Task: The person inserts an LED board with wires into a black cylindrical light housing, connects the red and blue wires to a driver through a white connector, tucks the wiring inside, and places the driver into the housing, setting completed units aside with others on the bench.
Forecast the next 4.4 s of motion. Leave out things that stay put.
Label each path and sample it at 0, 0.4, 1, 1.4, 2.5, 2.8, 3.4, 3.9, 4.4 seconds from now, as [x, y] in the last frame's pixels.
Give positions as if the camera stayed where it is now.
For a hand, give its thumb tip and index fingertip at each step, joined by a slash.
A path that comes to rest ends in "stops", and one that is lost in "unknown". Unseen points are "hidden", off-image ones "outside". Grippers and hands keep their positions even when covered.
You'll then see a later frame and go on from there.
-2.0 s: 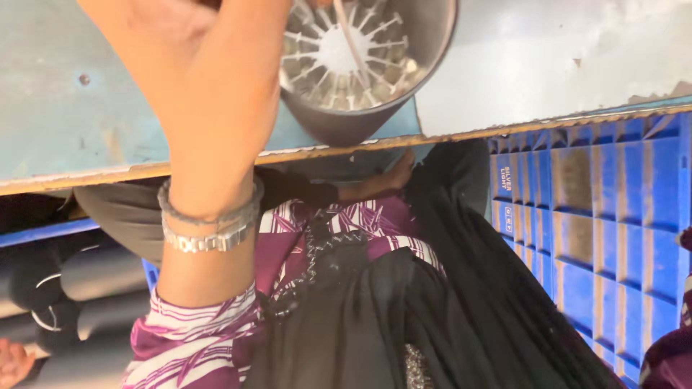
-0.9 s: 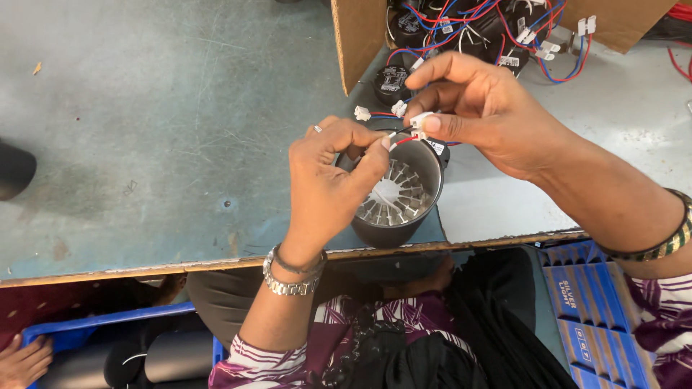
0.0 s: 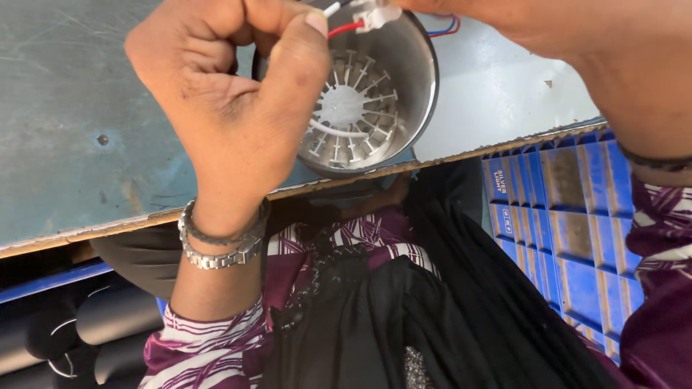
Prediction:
black cylindrical light housing: [351, 92] [351, 92] [335, 88] [335, 87] [370, 92] [357, 83] [346, 133] [352, 122] [351, 109]
round black driver with wires: hidden hidden [420, 51] hidden hidden outside [399, 75] [351, 109] [341, 89]
left hand: [304, 18]/[299, 56] [249, 9]/[252, 32] [256, 16]/[249, 21] outside/[248, 17] [399, 108]/outside [357, 128]/outside [341, 139]/outside [282, 120]/[308, 26] [194, 66]/[115, 5]

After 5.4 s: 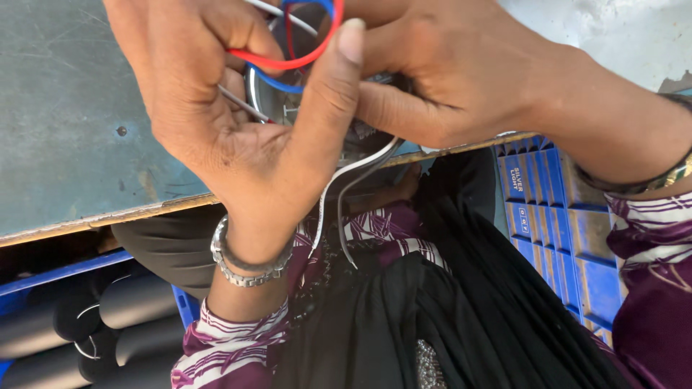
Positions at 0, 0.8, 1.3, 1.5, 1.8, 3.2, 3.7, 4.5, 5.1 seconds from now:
black cylindrical light housing: [351, 113] [351, 113] [351, 113] [351, 113] [351, 113] [332, 71] [342, 62] [364, 44] [100, 21]
round black driver with wires: [362, 103] [370, 84] [370, 84] [370, 84] [370, 84] [370, 84] [370, 84] [382, 45] [103, 16]
left hand: [352, 41]/[281, 66] [292, 85]/[292, 30] [279, 130]/[224, 61] [300, 120]/[264, 63] [331, 162]/[310, 81] [361, 146]/[283, 94] [368, 144]/[317, 101] [421, 99]/[346, 84] [173, 60]/[56, 39]
right hand: [364, 101]/[353, 78] [375, 29]/[354, 10] unknown

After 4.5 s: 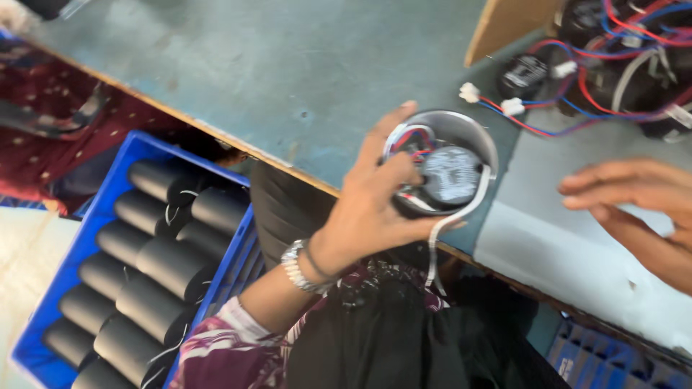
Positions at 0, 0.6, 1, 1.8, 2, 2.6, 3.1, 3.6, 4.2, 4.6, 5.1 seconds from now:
black cylindrical light housing: [438, 168] [316, 61] [267, 33] outside stops
round black driver with wires: [449, 175] [322, 62] [270, 26] outside outside stops
black cylindrical light housing: hidden hidden hidden hidden outside outside outside outside outside [344, 70] [330, 112]
black cylindrical light housing: hidden hidden hidden hidden outside outside outside outside outside outside [283, 56]
black cylindrical light housing: hidden hidden hidden hidden hidden outside outside outside outside [403, 22] [374, 49]
left hand: [454, 223]/[413, 181] [339, 100]/[294, 61] [234, 102]/[202, 81] [245, 193]/[225, 169] [286, 143]/[271, 119] outside outside outside outside [352, 31]/[375, 9] [302, 66]/[338, 45]
right hand: [604, 207]/[580, 198] [600, 221]/[599, 207] [475, 196]/[471, 188] [410, 180]/[398, 174] [402, 154]/[393, 149] [404, 147]/[396, 136] [417, 148]/[412, 132] [415, 149]/[410, 132] [398, 133]/[388, 130] [397, 118]/[385, 123] [451, 160]/[430, 148]

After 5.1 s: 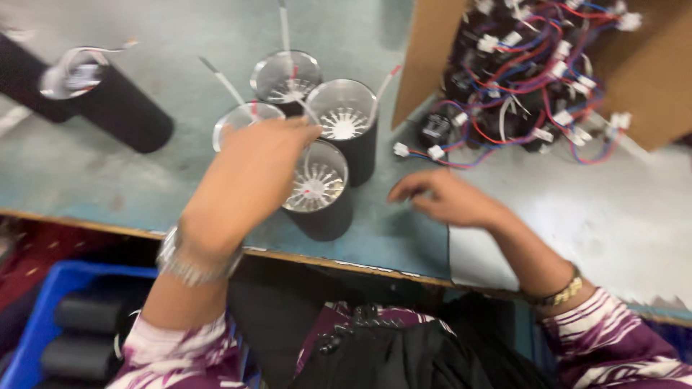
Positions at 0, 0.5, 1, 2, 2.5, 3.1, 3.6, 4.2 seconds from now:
black cylindrical light housing: [318, 189] [311, 186] [401, 228] [403, 219] stops
round black driver with wires: hidden hidden [486, 148] [468, 249] [459, 243] [450, 243] [458, 243] [458, 241]
left hand: [283, 157]/[312, 133] [338, 209]/[330, 197] [417, 271]/[416, 254] [442, 248]/[435, 248] [444, 253]/[440, 250] [436, 251]/[432, 248] [437, 229]/[441, 219] [439, 234]/[434, 231]
right hand: [420, 199]/[398, 194] [398, 164]/[397, 150] [500, 184]/[496, 175] [485, 254]/[480, 232] [477, 256]/[480, 220] [460, 251]/[472, 230] [477, 242]/[470, 223] [474, 242]/[466, 231]

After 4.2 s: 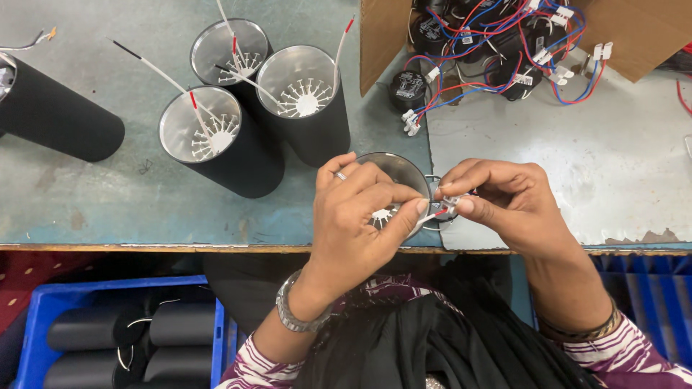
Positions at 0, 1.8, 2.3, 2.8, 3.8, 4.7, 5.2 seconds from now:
round black driver with wires: [443, 207] [436, 212] [436, 212] [436, 212] [464, 201] [419, 186] [407, 191]
left hand: [421, 204]/[416, 202] [419, 201]/[405, 206] [411, 197]/[398, 199] [402, 223]/[418, 208] [412, 220]/[408, 156] [393, 214]/[379, 167] [337, 218]/[333, 199]

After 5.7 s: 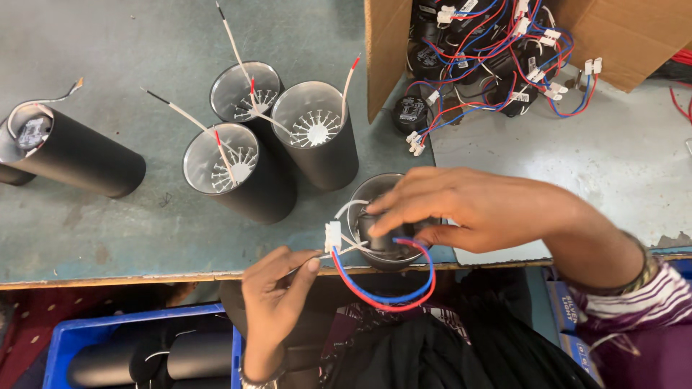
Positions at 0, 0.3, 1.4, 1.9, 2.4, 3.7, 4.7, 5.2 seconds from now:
black cylindrical light housing: [387, 221] [387, 221] [387, 221] [387, 221] [387, 221] [416, 225] [397, 216] [394, 215]
round black driver with wires: [387, 232] [383, 233] [387, 206] [391, 221] [391, 221] hidden hidden [388, 204]
left hand: [315, 261]/[316, 252] [329, 255]/[330, 251] [319, 259]/[319, 246] [328, 250]/[330, 242] [320, 246]/[323, 235] [413, 232]/[419, 209] [396, 214]/[386, 206] [386, 254]/[395, 229]
right hand: [418, 240]/[379, 236] [422, 246]/[373, 215] [418, 237]/[366, 213] [385, 324]/[313, 255] [360, 253]/[332, 232] [507, 265]/[459, 210] [415, 234]/[386, 187] [417, 252]/[401, 204]

